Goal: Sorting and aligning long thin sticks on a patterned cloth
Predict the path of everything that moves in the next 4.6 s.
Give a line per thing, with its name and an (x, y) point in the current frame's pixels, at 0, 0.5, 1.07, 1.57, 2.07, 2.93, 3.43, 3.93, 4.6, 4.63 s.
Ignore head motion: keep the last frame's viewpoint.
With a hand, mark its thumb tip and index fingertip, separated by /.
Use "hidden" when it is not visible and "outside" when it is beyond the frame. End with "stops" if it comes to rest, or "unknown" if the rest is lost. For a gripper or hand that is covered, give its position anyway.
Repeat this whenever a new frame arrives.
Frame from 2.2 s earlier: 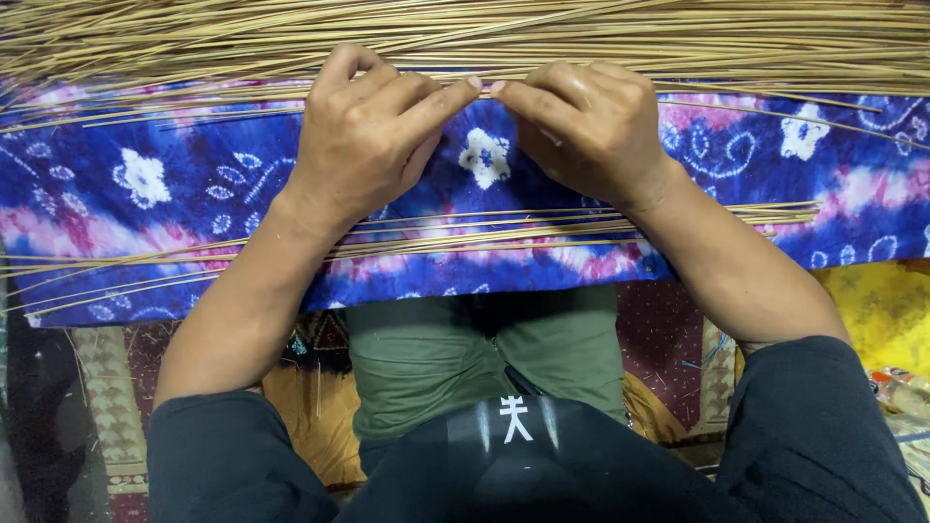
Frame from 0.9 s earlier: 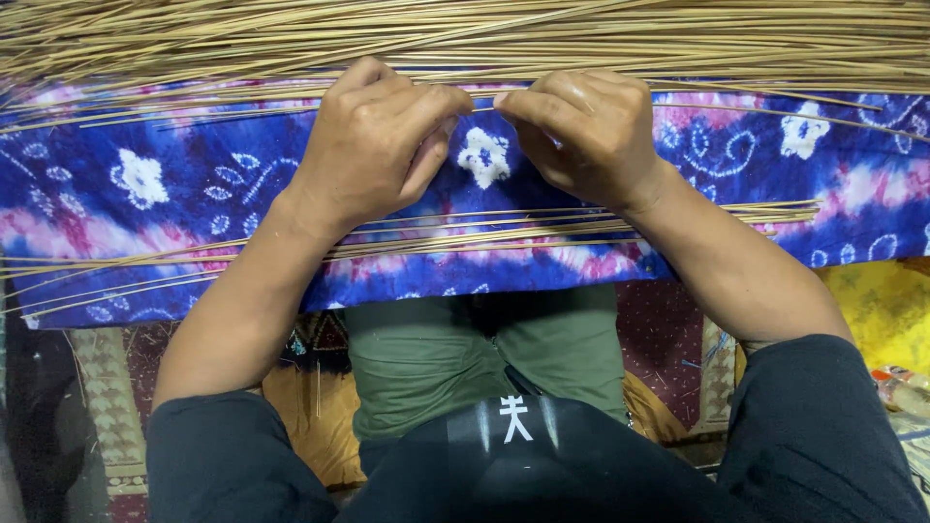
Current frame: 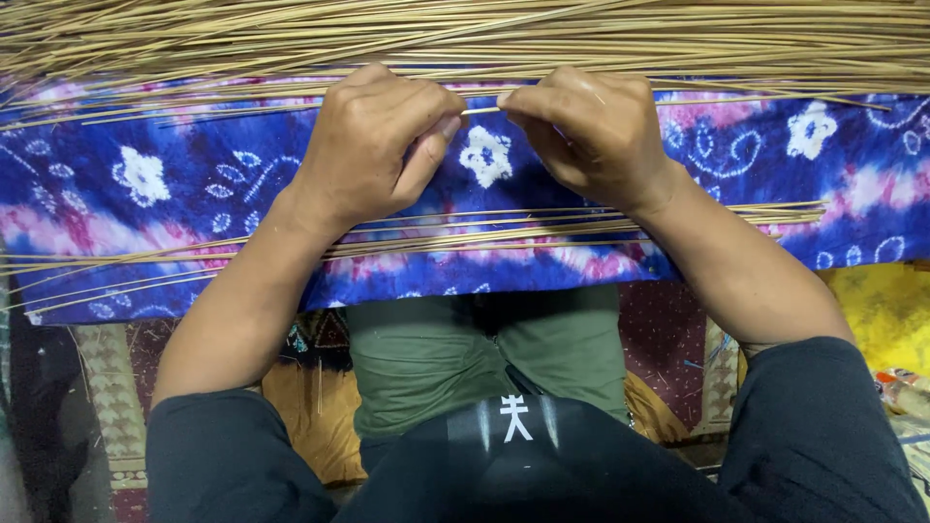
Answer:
long thin tan stick: (482, 110) (482, 113) (480, 110) (480, 53) (457, 169) (456, 169) hidden hidden hidden hidden
small bundle of thin tan sticks: (432, 237) (432, 237) (432, 237) (432, 237) (432, 237) (432, 237) (455, 237) stops
left hand: (444, 125)/(454, 117) (443, 130)/(458, 121) (439, 139)/(453, 123) (363, 70)/(403, 57) (87, 226)/(110, 205) unknown
right hand: (518, 107)/(507, 100) (519, 105)/(506, 105) (518, 107)/(503, 103) (598, 67)/(579, 56) (775, 175)/(751, 158) (787, 190)/(763, 169) (842, 211)/(834, 183) (831, 225)/(824, 195) (838, 207)/(828, 176) (835, 207)/(824, 176)

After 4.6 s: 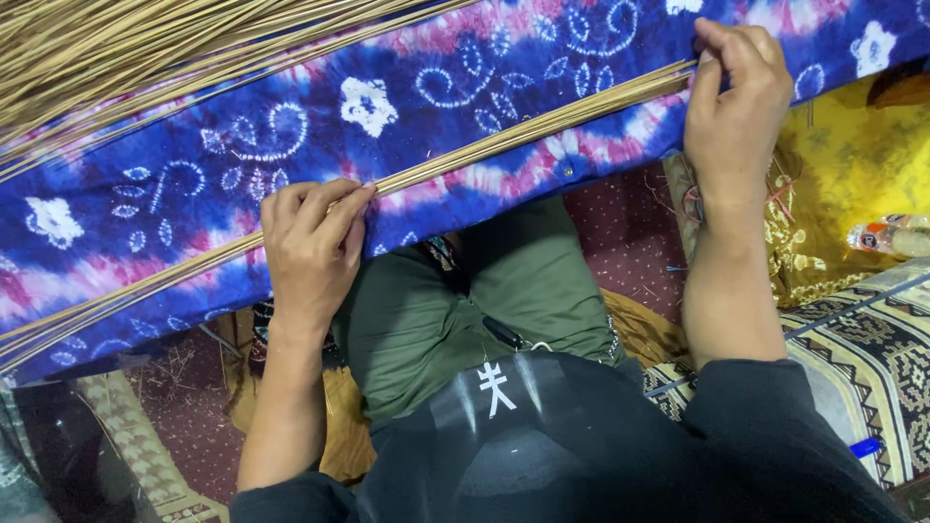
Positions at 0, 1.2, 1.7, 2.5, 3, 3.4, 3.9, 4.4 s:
small bundle of thin tan sticks: (353, 195) (334, 207) (324, 203) (329, 200) (326, 206) (347, 203) (359, 196) (356, 193)
left hand: (358, 200)/(369, 187) (366, 206)/(364, 193) (363, 213)/(351, 198) (364, 208)/(354, 192) (375, 197)/(371, 179) (375, 197)/(374, 179) (382, 188)/(388, 164) (377, 187)/(380, 163)
right hand: (716, 53)/(697, 25) (594, 121)/(591, 94) (602, 129)/(596, 109) (634, 113)/(636, 104) (690, 43)/(672, 54) outside outside (682, 2)/(724, 74)

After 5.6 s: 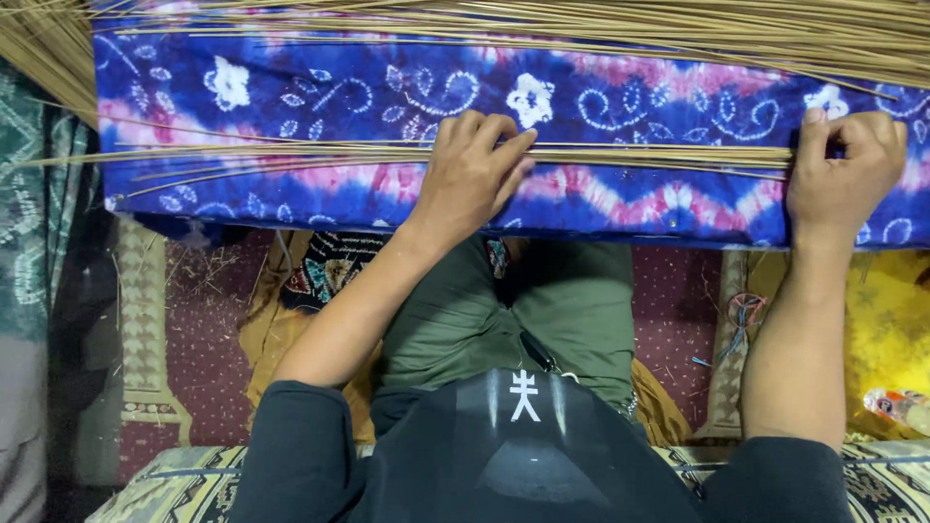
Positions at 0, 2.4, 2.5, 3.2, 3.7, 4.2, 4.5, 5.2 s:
long thin tan stick: hidden hidden hidden hidden outside (558, 101) (512, 128) (500, 130)
right hand: (819, 107)/(823, 144) outside outside outside outside (762, 121)/(757, 99) (568, 124)/(549, 121) (488, 133)/(466, 129)

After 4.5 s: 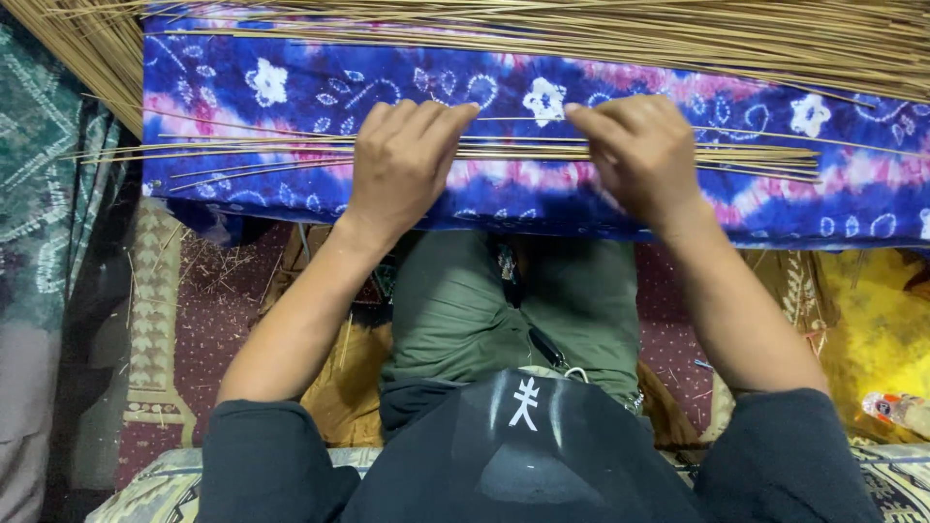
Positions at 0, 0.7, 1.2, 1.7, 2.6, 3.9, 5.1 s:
long thin tan stick: (538, 119) (524, 123) (502, 96) (486, 75) (491, 84) stops
left hand: (467, 120)/(475, 105) (425, 125)/(434, 115) (390, 102)/(388, 96) (373, 91)/(366, 88) (371, 92)/(368, 86) (364, 104)/(370, 81) (363, 104)/(376, 82)
right hand: (585, 120)/(570, 115) (513, 126)/(494, 121) (403, 93)/(401, 92) (388, 82)/(385, 86) (394, 78)/(380, 80) (403, 73)/(394, 73) (400, 79)/(386, 76)

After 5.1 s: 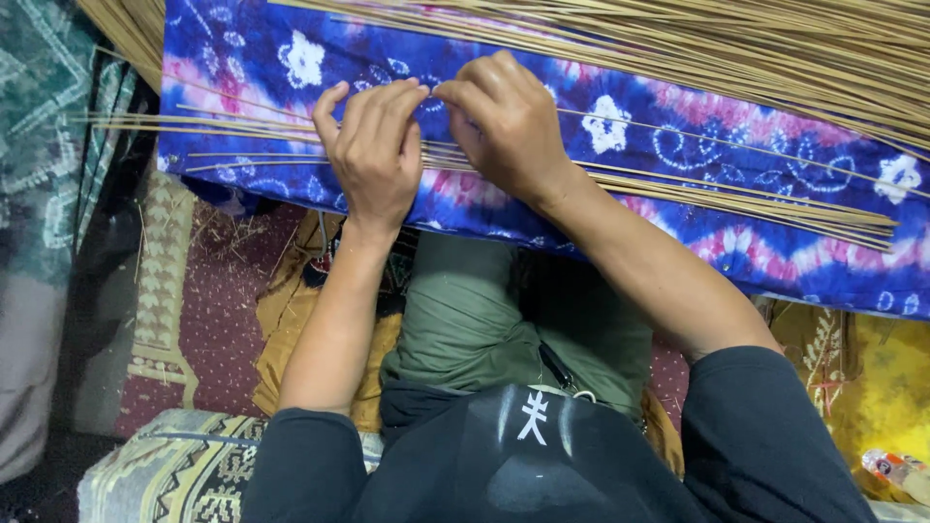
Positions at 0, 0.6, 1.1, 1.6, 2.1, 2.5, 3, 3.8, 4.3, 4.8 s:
long thin tan stick: (561, 110) (577, 112) (583, 111) (585, 115) (586, 117) (590, 115) (592, 115) (599, 108) (600, 112) (601, 116)
right hand: (455, 93)/(440, 89) (457, 96)/(456, 93) (460, 102)/(460, 99) (459, 104)/(442, 100) (459, 102)/(437, 99) (450, 105)/(440, 106) (447, 110)/(450, 97) (451, 107)/(443, 101) (451, 111)/(457, 104) (452, 108)/(451, 107)

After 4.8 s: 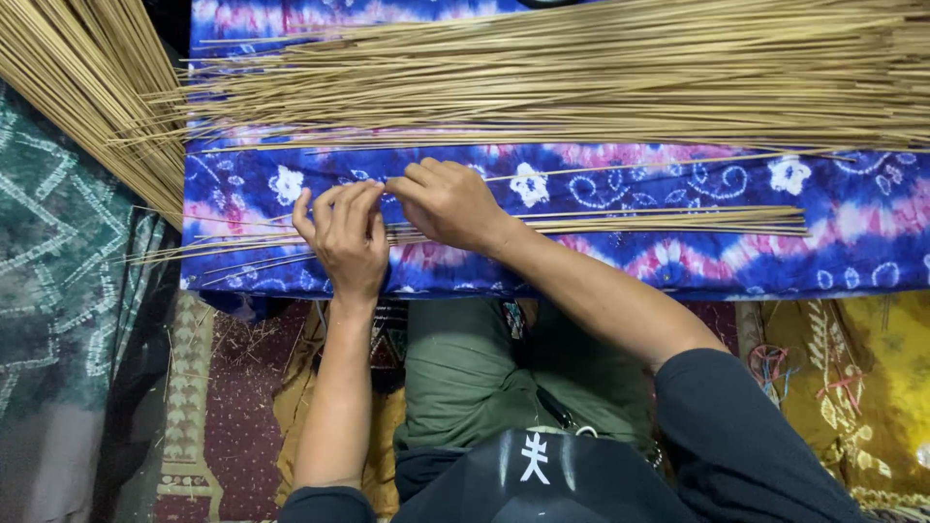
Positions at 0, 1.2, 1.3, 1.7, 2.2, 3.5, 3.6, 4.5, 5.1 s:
long thin tan stick: (517, 177) (524, 174) (524, 174) (524, 173) (524, 182) (521, 166) (522, 164) (492, 183) (450, 192)
left hand: (375, 203)/(383, 187) (365, 198)/(369, 191) (375, 195)/(375, 186) (374, 195)/(375, 186) (371, 205)/(379, 191) (370, 204)/(380, 191) (368, 206)/(373, 189) (390, 205)/(396, 188) (388, 209)/(403, 195)
right hand: (398, 194)/(398, 194) (407, 191)/(396, 189) (408, 193)/(399, 191) (409, 191)/(400, 191) (405, 195)/(391, 194) (411, 196)/(396, 190) (431, 189)/(407, 180) (449, 193)/(449, 189) (446, 194)/(439, 192)

